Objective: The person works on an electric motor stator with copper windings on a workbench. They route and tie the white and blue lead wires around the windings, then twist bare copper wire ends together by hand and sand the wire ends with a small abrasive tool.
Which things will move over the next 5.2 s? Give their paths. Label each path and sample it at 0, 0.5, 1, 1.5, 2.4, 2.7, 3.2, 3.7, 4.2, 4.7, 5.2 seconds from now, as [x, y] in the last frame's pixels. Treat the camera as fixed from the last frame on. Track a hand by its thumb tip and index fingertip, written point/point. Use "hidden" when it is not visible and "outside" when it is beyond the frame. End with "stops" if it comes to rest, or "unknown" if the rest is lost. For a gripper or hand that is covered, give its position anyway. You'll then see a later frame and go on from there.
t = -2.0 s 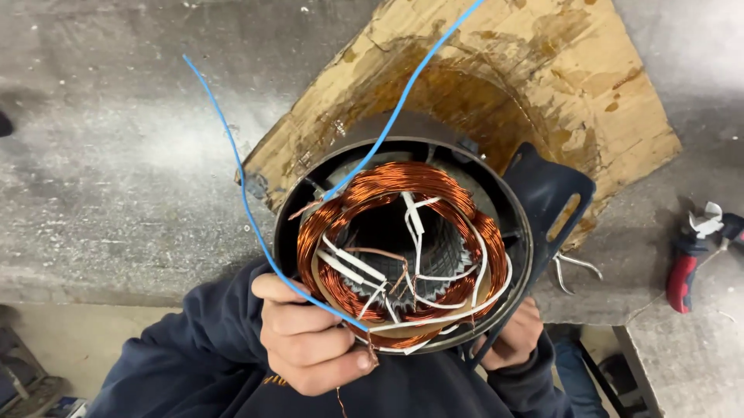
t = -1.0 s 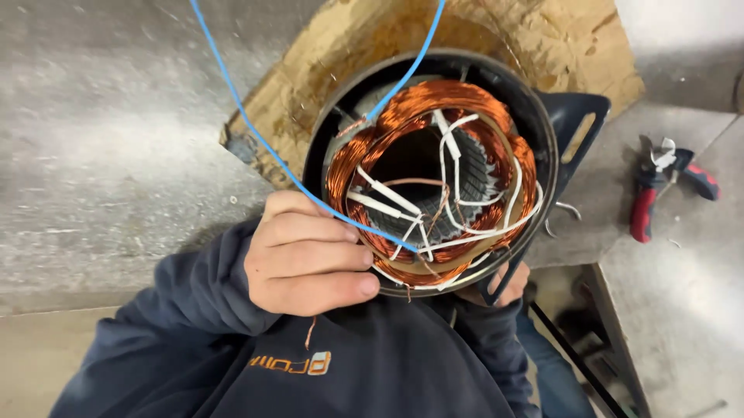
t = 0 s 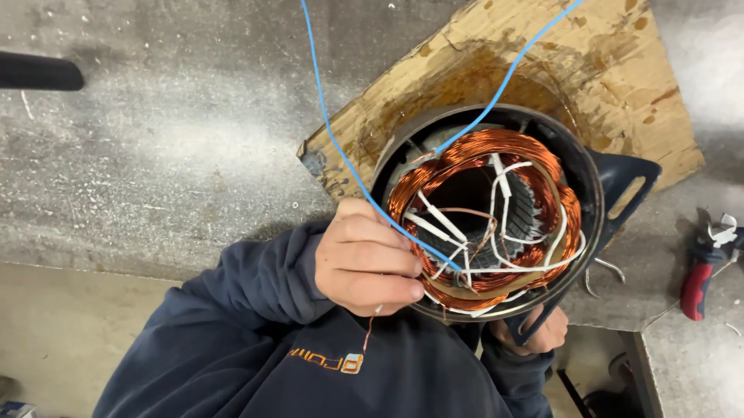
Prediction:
long blue lead wire: [335, 142] [349, 141] [354, 112] [355, 134] [374, 133] [324, 71] [343, 45] [307, 44] [284, 85] [314, 12] outside
white sleeved lead wire with copper tip: [377, 311] [423, 231] hidden hidden hidden hidden hidden hidden hidden hidden hidden
left hand: [416, 285]/[419, 286] [423, 253]/[415, 227] [412, 251]/[435, 228] [376, 253]/[392, 205] [360, 267]/[389, 217] [361, 262]/[388, 230] [357, 261]/[408, 248] [349, 259]/[364, 214] [347, 242]/[345, 218] stops
right hand: [508, 286]/[520, 278] [509, 284]/[525, 283] [639, 417]/[651, 382] [489, 274]/[498, 255] [526, 184]/[527, 165] [548, 199]/[554, 179] [459, 160]/[450, 139] [409, 186]/[392, 164] [407, 195]/[389, 173] [410, 194]/[381, 177] [602, 192]/[591, 177]

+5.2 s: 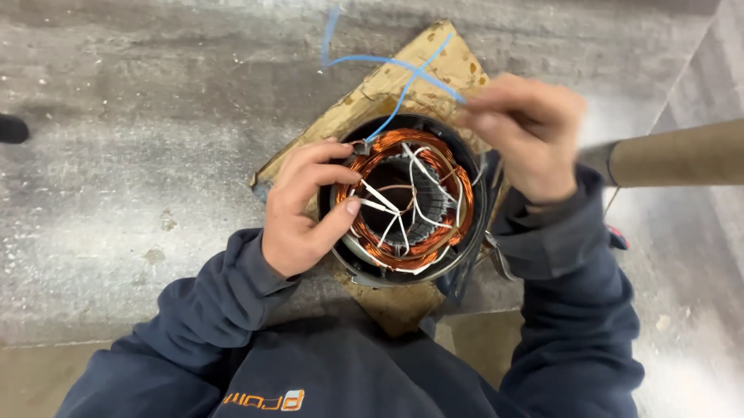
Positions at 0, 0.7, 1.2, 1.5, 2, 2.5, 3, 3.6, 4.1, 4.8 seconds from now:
long blue lead wire: [372, 59] [397, 132] [379, 139] [376, 140] [369, 140] [378, 141] [388, 134] [393, 123] [392, 121] [394, 127]
left hand: [353, 202]/[351, 178] [378, 218]/[386, 173] [382, 246]/[411, 239] [381, 237]/[400, 234] [384, 247]/[404, 241] [392, 244]/[411, 236] [405, 245]/[418, 237] [409, 236]/[422, 230] [409, 222]/[419, 217] [413, 223]/[420, 217]
right hand: [481, 116]/[474, 105] [431, 251]/[420, 243] [433, 255]/[448, 252] [434, 258]/[448, 252] [414, 254]/[426, 252] [419, 251]/[428, 248] [422, 251]/[431, 244] [424, 246]/[435, 238] [420, 253]/[430, 247] [420, 267]/[437, 260]

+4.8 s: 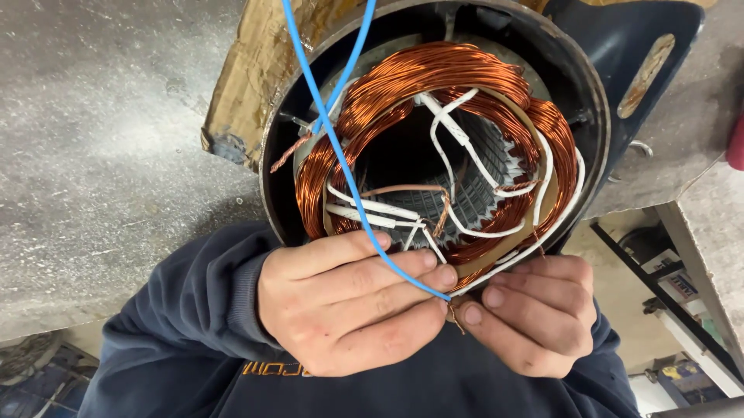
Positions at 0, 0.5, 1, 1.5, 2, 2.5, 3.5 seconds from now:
long blue lead wire: [337, 149] [338, 156] [342, 159] [343, 175] [350, 182] stops
white sleeved lead wire with copper tip: hidden hidden hidden hidden [367, 284] [355, 337] [362, 317]
left hand: [413, 303]/[425, 300] [411, 302]/[424, 297] [410, 302]/[428, 297] [405, 319]/[428, 324] [361, 331]/[379, 336] [330, 367]/[351, 395] [323, 388]/[348, 322]
right hand: [446, 301]/[470, 313] [445, 300]/[469, 310] [447, 300]/[468, 308] [447, 308]/[478, 320] [459, 310]/[493, 333] [394, 388]/[410, 403] [415, 313]/[421, 305]

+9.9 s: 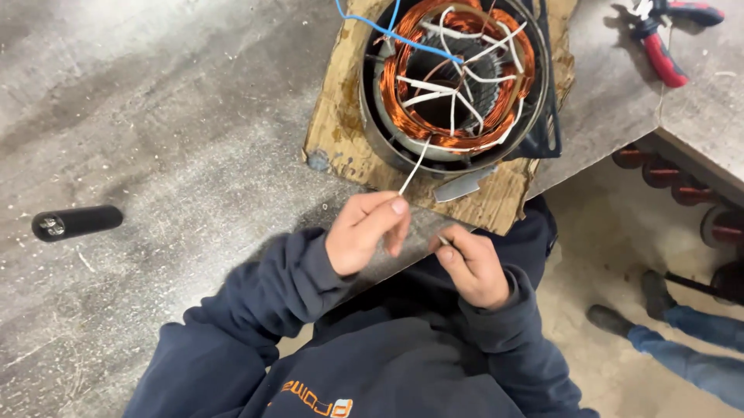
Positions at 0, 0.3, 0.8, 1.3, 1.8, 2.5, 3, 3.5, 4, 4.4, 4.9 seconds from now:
small metal abrasive scraping tool: [445, 242] [417, 198] [405, 196] [400, 259] [428, 207] [430, 214] [432, 219] [417, 254] [402, 294] [387, 328] [435, 203]
left hand: [401, 204]/[404, 234] [405, 210]/[403, 233] [401, 218]/[400, 226] [387, 165]/[410, 154] [410, 174]/[434, 181] [413, 179]/[434, 184] [413, 178]/[438, 180] [415, 177]/[431, 182] [413, 178]/[436, 180] [414, 178]/[432, 182] [410, 173]/[438, 171]
right hand: [437, 247]/[433, 245] [424, 207]/[413, 219] [408, 198]/[412, 214] [397, 276]/[405, 277] [429, 215]/[434, 209] [387, 301]/[419, 289] [421, 233]/[431, 222] [419, 211]/[421, 226] [411, 216]/[420, 221] [388, 313]/[403, 303] [410, 204]/[458, 200]

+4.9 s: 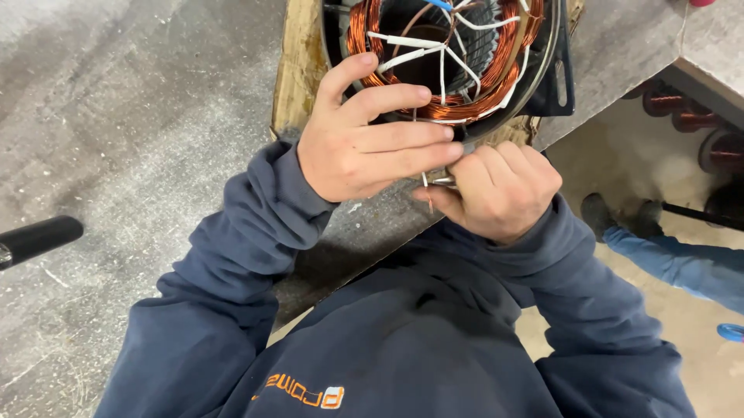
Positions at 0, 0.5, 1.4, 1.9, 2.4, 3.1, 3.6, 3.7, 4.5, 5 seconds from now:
white sleeved lead wire with copper tip: [422, 166] [422, 167] [425, 172] [428, 174] [421, 173] [426, 177] [428, 177] [427, 177] [427, 181] [428, 174]
small metal abrasive scraping tool: [442, 181] [432, 189] [436, 192] [478, 223] [425, 198] [433, 193] [468, 243] [450, 205] [440, 231] [443, 210]
left hand: [412, 150]/[446, 147] [413, 145]/[449, 141] [413, 146]/[455, 143] [423, 144]/[463, 145] [418, 146]/[457, 143] [419, 148]/[458, 143] [417, 145]/[462, 149] [419, 146]/[462, 149] [421, 152]/[457, 153] [427, 152]/[461, 148]
right hand: [412, 184]/[467, 177] [408, 192]/[456, 179] [414, 196]/[434, 180] [455, 235]/[457, 226] [419, 199]/[419, 204] [399, 191]/[455, 176] [422, 251]/[478, 235] [421, 208]/[485, 204] [425, 255]/[446, 234] [427, 193]/[444, 218]

